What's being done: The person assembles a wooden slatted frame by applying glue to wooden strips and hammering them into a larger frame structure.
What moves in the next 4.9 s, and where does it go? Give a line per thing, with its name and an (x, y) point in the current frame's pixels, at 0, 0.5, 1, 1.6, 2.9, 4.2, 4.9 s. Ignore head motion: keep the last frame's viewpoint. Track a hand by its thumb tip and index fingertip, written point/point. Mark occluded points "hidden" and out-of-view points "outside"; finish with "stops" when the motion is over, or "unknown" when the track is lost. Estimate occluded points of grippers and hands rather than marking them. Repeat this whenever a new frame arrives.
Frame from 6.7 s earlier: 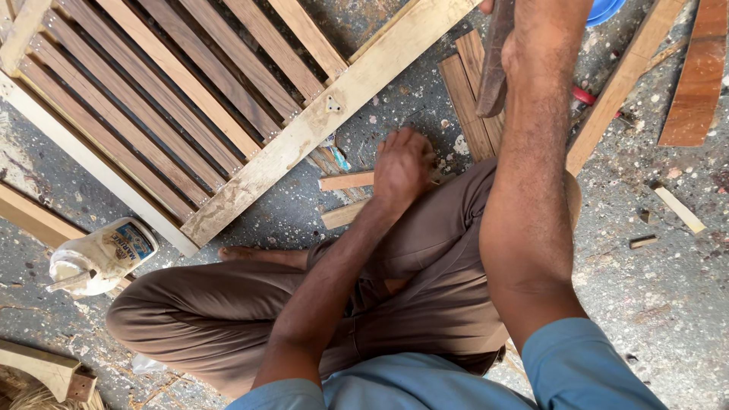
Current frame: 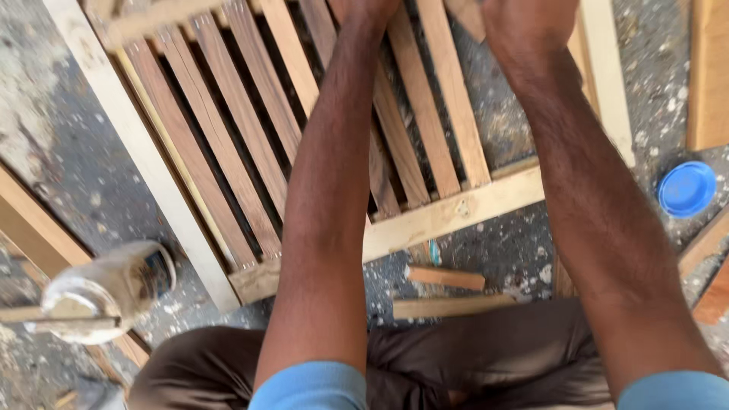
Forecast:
wooden-handled hammer: hidden hidden (673, 142) (665, 155) (682, 156) stops
light brown wooden slat: (465, 16) (465, 16) (465, 16) (465, 16) (649, 121) (624, 140) (634, 203)

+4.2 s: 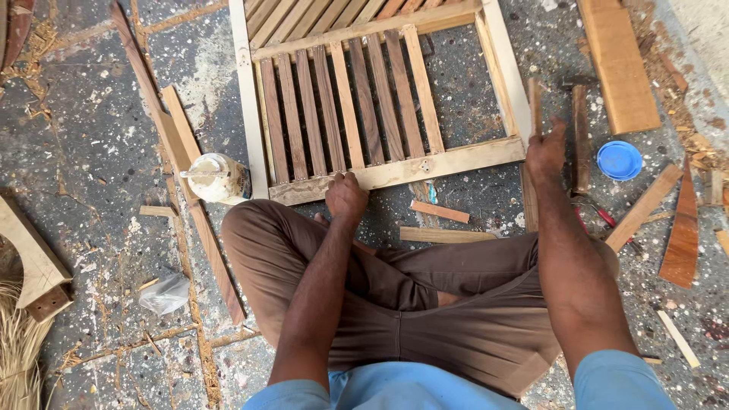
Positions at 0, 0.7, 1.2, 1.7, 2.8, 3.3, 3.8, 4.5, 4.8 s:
light brown wooden slat: (535, 112) (517, 115) (523, 77) (532, 106) (505, 133) (498, 135) (486, 138) (477, 139) (457, 142)
left hand: (360, 190)/(352, 183) (375, 180)/(362, 180) (419, 186)/(408, 184) (435, 176)/(423, 176) (443, 207)/(431, 207) (443, 209)/(431, 208) (444, 207)/(431, 209) (446, 204)/(430, 205) (443, 210)/(428, 207)
right hand: (535, 140)/(554, 121) (511, 135)/(537, 119) (518, 124)/(560, 96) (530, 127)/(556, 115) (508, 153)/(527, 143) (501, 156)/(519, 146) (491, 159)/(510, 149) (482, 167)/(501, 147) (460, 172)/(473, 155)

